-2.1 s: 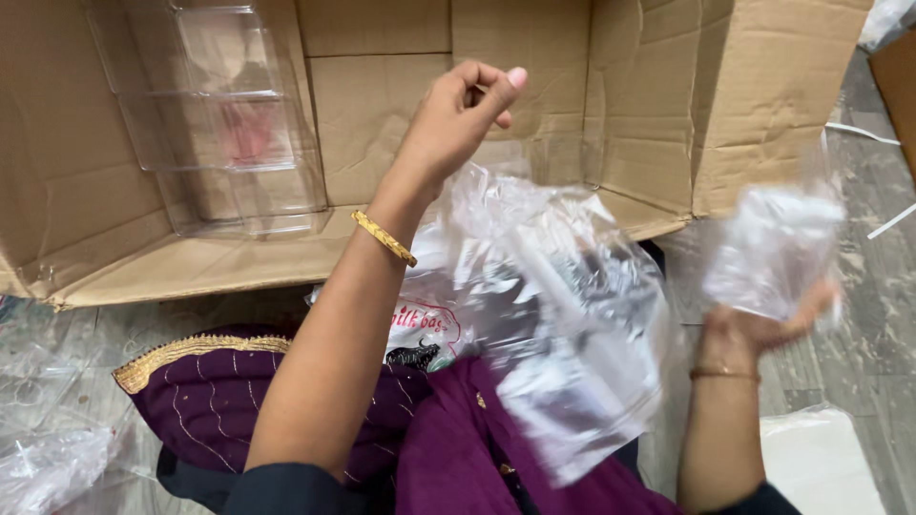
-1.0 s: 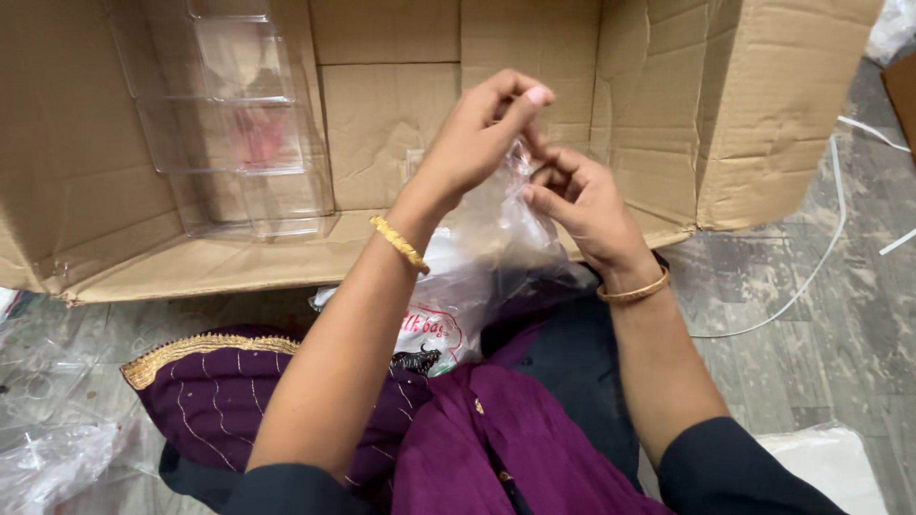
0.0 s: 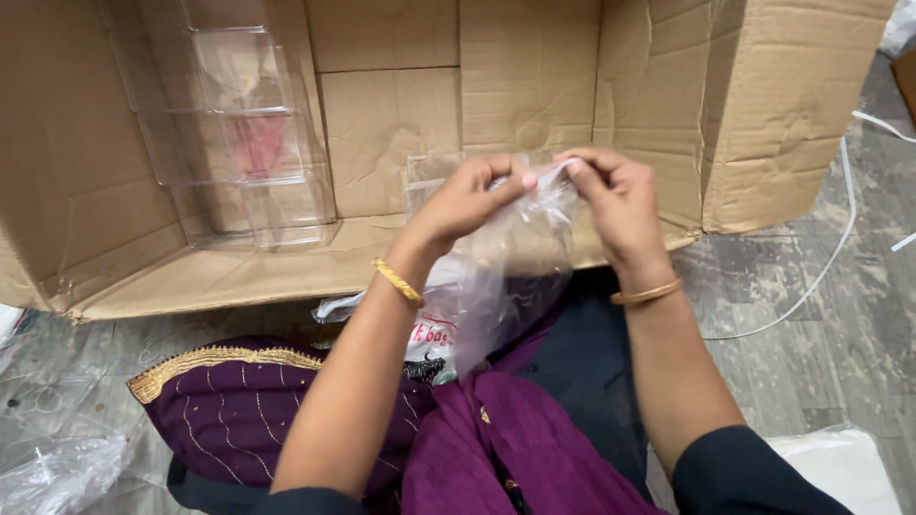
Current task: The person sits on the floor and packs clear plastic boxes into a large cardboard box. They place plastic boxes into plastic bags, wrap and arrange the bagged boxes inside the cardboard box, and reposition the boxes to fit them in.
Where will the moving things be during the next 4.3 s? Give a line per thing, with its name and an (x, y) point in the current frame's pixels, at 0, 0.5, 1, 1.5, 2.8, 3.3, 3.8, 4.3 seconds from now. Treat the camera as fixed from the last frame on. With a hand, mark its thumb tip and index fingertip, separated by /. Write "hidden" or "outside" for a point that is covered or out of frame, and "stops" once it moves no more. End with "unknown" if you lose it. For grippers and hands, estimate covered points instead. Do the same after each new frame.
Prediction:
clear plastic box: (508, 174) (508, 174) (508, 174) (545, 122) hidden hidden hidden hidden
clear plastic bag: (515, 250) (518, 236) (534, 223) (551, 167) hidden hidden hidden hidden
packet of milk bags with red print: (437, 322) (437, 322) (437, 322) (437, 322) (423, 321) (412, 312) (412, 302) (421, 314)
left hand: (529, 180)/(527, 188) (472, 186)/(457, 189) (472, 148)/(475, 153) (482, 49)/(473, 64) (441, 241)/(442, 240) (445, 228)/(435, 223) (432, 232)/(430, 198) (423, 271)/(440, 234)
right hand: (574, 171)/(564, 168) (566, 158)/(557, 156) (562, 137)/(551, 127) (586, 97)/(527, 94) (834, 195)/(826, 176) (501, 202)/(490, 170) (468, 206)/(463, 187) (506, 155)/(501, 150)

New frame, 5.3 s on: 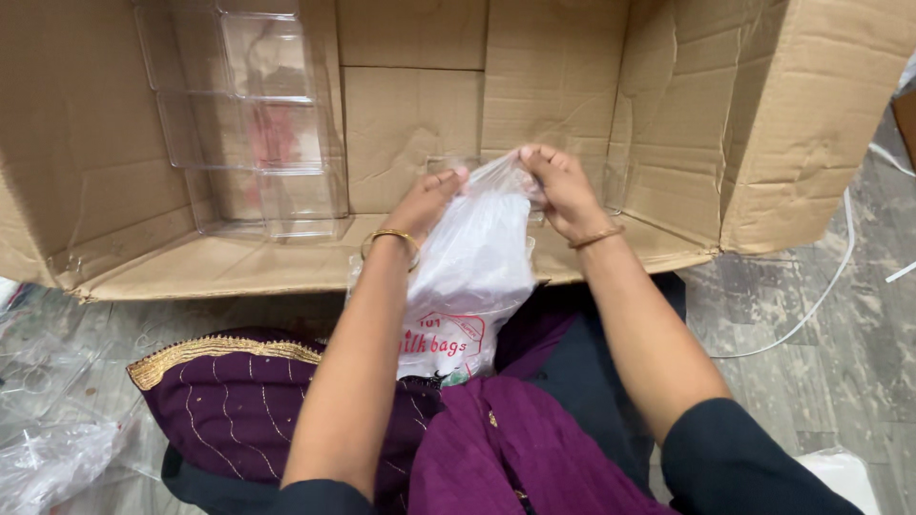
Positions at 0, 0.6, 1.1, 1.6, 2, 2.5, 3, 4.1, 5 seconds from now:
clear plastic box: (522, 193) (522, 193) (522, 193) (555, 162) (597, 120) (640, 279) (902, 272) hidden hidden
clear plastic bag: (484, 215) (504, 205) (516, 214) (536, 183) (591, 182) (567, 274) (898, 265) hidden hidden
clear plastic bag: hidden hidden hidden hidden hidden hidden (554, 210) (587, 180) (580, 160)
left hand: (460, 166)/(462, 180) (470, 165)/(473, 161) (488, 176)/(487, 176) (518, 110)/(525, 110) (520, 62)/(501, 92) (567, 95)/(533, 129) (574, 135)/(585, 94) (622, 83)/(615, 87) (557, 143)/(541, 154)
right hand: (525, 152)/(516, 164) (549, 158)/(542, 147) (555, 177)/(539, 171) (569, 138)/(543, 134) (588, 126)/(560, 96) (606, 181)/(532, 191) outside/(910, 316) (650, 137)/(642, 109) (640, 117)/(640, 108)

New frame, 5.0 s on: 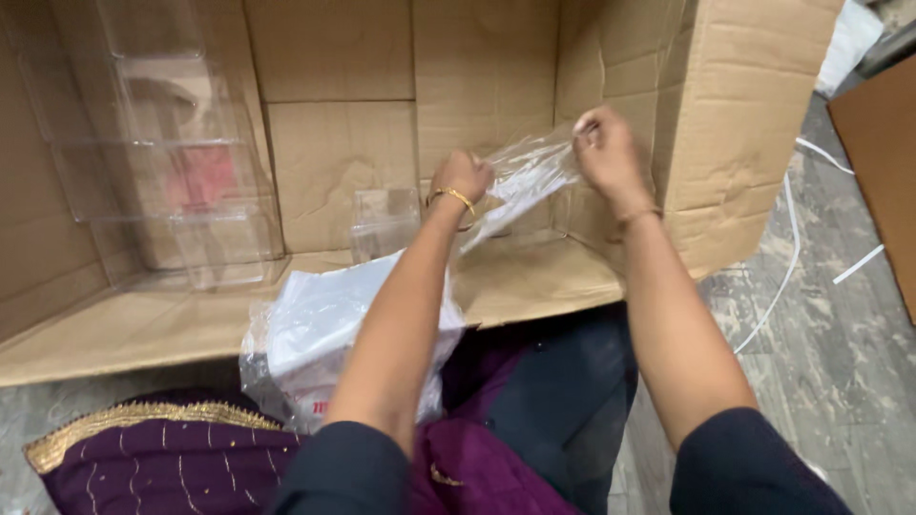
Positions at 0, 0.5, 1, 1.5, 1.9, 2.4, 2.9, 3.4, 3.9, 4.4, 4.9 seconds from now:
clear plastic box: (541, 200) (541, 200) (566, 216) (580, 241) (776, 239) hidden hidden hidden hidden hidden hidden
clear plastic bag: (522, 183) (527, 211) (551, 245) (565, 342) (783, 227) hidden hidden hidden hidden hidden hidden
packet of milk bags with red print: (351, 340) (351, 340) (351, 340) (351, 340) (351, 340) (351, 340) (351, 340) (368, 364) (382, 358) stops
left hand: (499, 167)/(486, 177) (498, 178)/(498, 191) (557, 168)/(561, 164) (524, 140)/(508, 178) (518, 176)/(507, 189) (404, 174)/(413, 185) (303, 169)/(328, 177) (315, 175)/(344, 183) (361, 199)/(367, 216) (358, 192)/(362, 185) (356, 191)/(360, 194)
right hand: (575, 139)/(576, 129) (572, 172)/(567, 165) (593, 175)/(555, 156) (622, 207)/(555, 186) (864, 262)/(813, 218) (768, 244)/(759, 234) (581, 184)/(577, 173) (398, 305)/(392, 293) (405, 202)/(406, 200) (417, 204)/(416, 200) (409, 201)/(400, 202)

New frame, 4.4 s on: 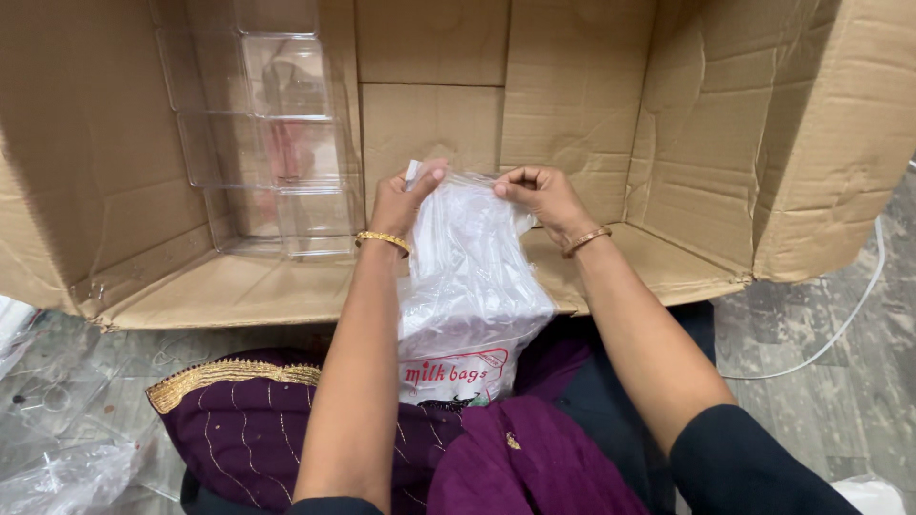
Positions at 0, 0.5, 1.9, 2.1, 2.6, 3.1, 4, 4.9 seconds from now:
clear plastic box: (462, 209) (462, 209) (516, 185) (557, 160) (753, 155) (827, 335) hidden hidden
clear plastic bag: (465, 229) (469, 231) (500, 214) (530, 190) (750, 171) (826, 328) hidden hidden
clear plastic bag: hidden hidden hidden hidden (486, 233) (462, 224) (487, 224) (478, 226)
left hand: (442, 174)/(443, 168) (440, 173)/(441, 176) (489, 127)/(489, 134) (507, 82)/(487, 94) (526, 142)/(520, 140) (487, 168)/(467, 153) (462, 101)/(481, 125) (469, 168)/(474, 174)
right hand: (498, 190)/(496, 186) (490, 187)/(479, 187) (533, 148)/(502, 151) (565, 134)/(523, 133) (796, 175)/(736, 144) (882, 360)/(845, 371) (553, 149)/(551, 118) (523, 159)/(514, 160)

